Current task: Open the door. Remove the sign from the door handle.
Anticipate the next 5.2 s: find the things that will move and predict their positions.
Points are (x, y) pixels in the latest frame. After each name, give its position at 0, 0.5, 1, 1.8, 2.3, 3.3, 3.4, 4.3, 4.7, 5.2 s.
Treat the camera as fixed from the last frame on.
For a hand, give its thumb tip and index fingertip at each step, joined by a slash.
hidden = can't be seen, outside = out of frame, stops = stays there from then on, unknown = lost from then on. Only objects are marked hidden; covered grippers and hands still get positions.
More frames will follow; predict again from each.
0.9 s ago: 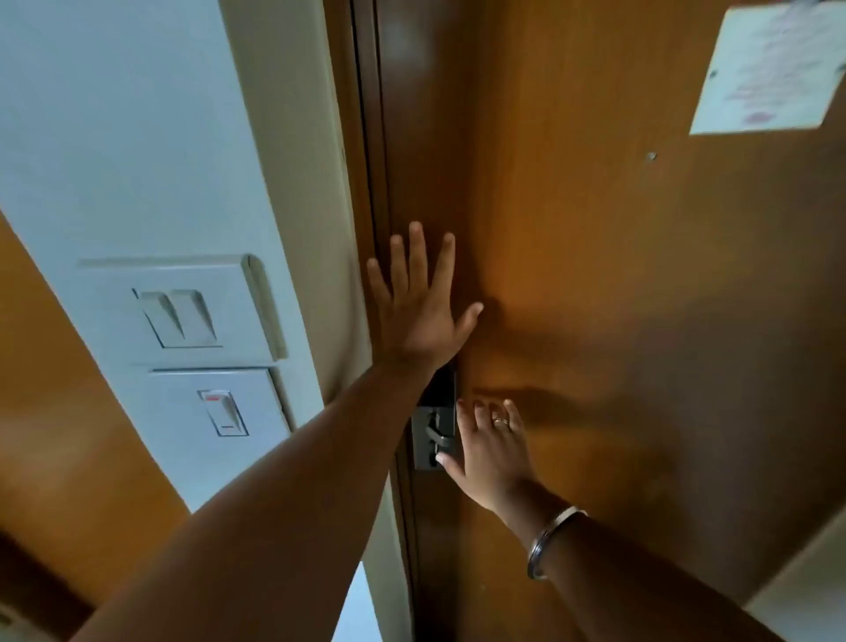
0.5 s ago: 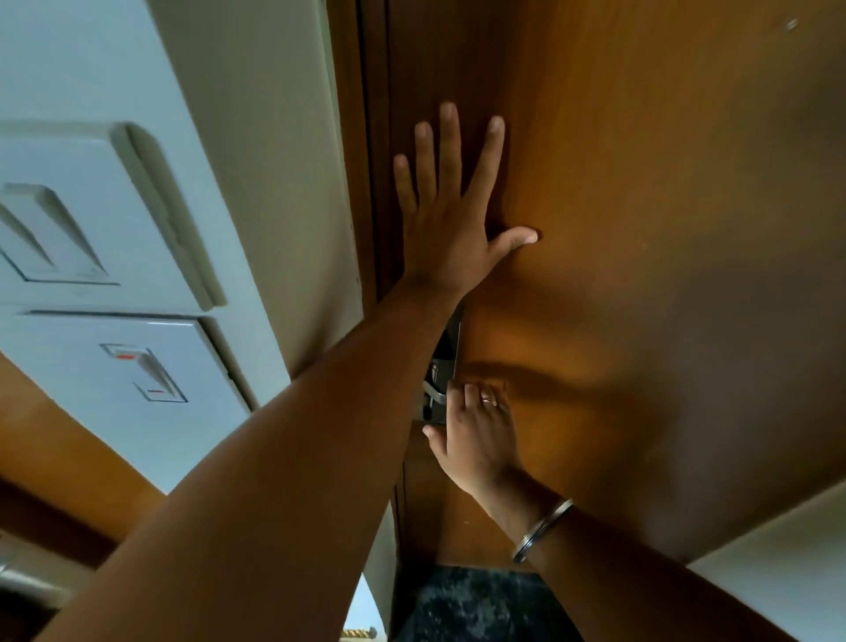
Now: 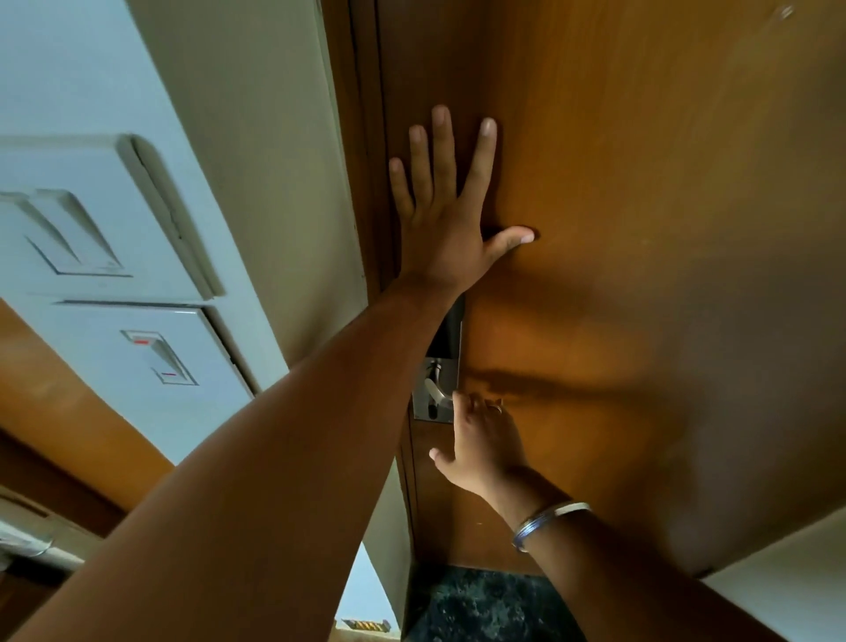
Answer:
brown wooden door with lever handle: (634, 225) (652, 248) (725, 328) outside outside hidden hidden outside outside (799, 487)
white do-not-disturb hanger sign: hidden hidden hidden hidden hidden outside outside outside (434, 617) (270, 564)
left hand: (536, 228)/(472, 129) (517, 264)/(482, 149) (485, 402)/(498, 297) outside/(566, 629) outside outside outside outside/(609, 604) (466, 540)/(467, 518) (278, 466)/(301, 458)
right hand: (425, 443)/(451, 392) (440, 466)/(456, 428) (457, 572)/(485, 582) unknown

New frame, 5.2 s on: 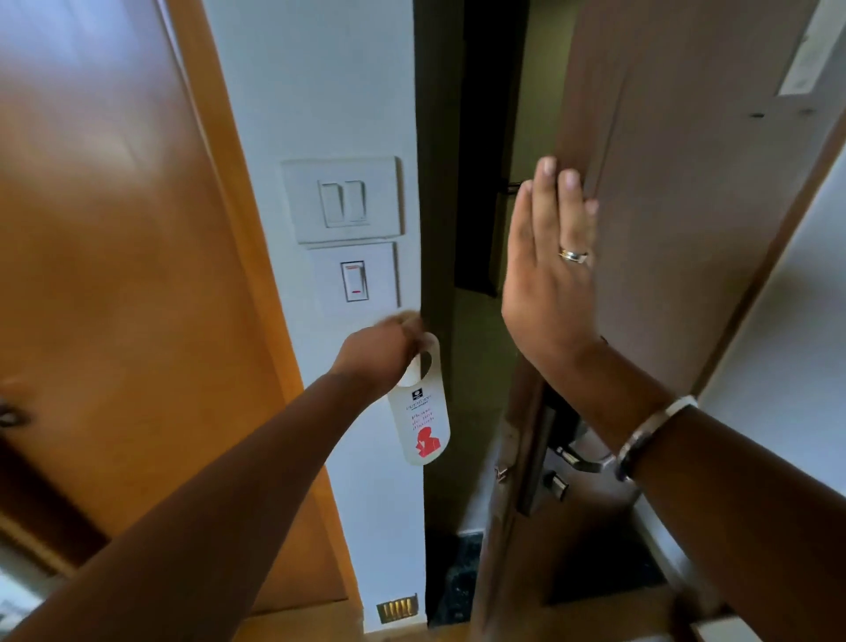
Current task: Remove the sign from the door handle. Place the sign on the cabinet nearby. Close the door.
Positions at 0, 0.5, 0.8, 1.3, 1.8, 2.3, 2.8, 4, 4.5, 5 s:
brown wooden door with lever handle: (648, 265) (600, 274) (607, 260) (607, 260) (607, 260) (607, 260) (607, 260) (685, 202) (631, 178) (618, 177)
white do-not-disturb hanger sign: (420, 401) (393, 376) (422, 390) (545, 485) (753, 580) outside outside hidden hidden hidden
left hand: (419, 339)/(426, 338) (375, 311)/(374, 296) (373, 325)/(373, 314) (493, 428)/(484, 418) (697, 505)/(669, 484) outside/(747, 605) outside/(737, 629) (543, 260)/(523, 199) (505, 235)/(492, 170) (492, 228)/(480, 164)
right hand: (537, 233)/(539, 174) (440, 324)/(447, 260) (472, 411)/(478, 406) (612, 517)/(608, 519) outside/(822, 640) outside outside (571, 260)/(590, 204) (531, 231)/(564, 167) (528, 229)/(548, 172)

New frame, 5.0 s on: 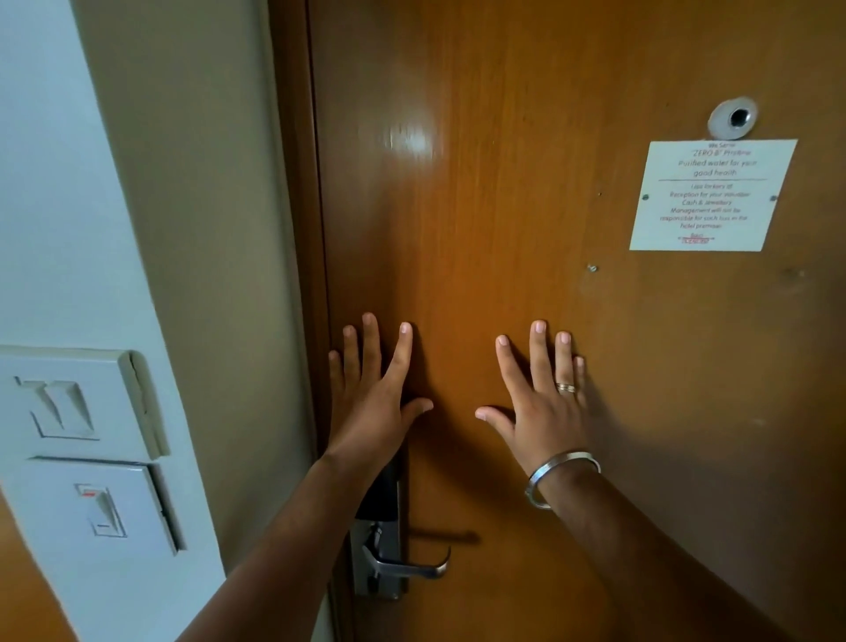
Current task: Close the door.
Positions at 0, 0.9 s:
brown wooden door with lever handle: (595, 377) (538, 358)
left hand: (428, 403)/(400, 323) (439, 370)/(402, 318)
right hand: (482, 412)/(509, 338) (474, 381)/(504, 330)

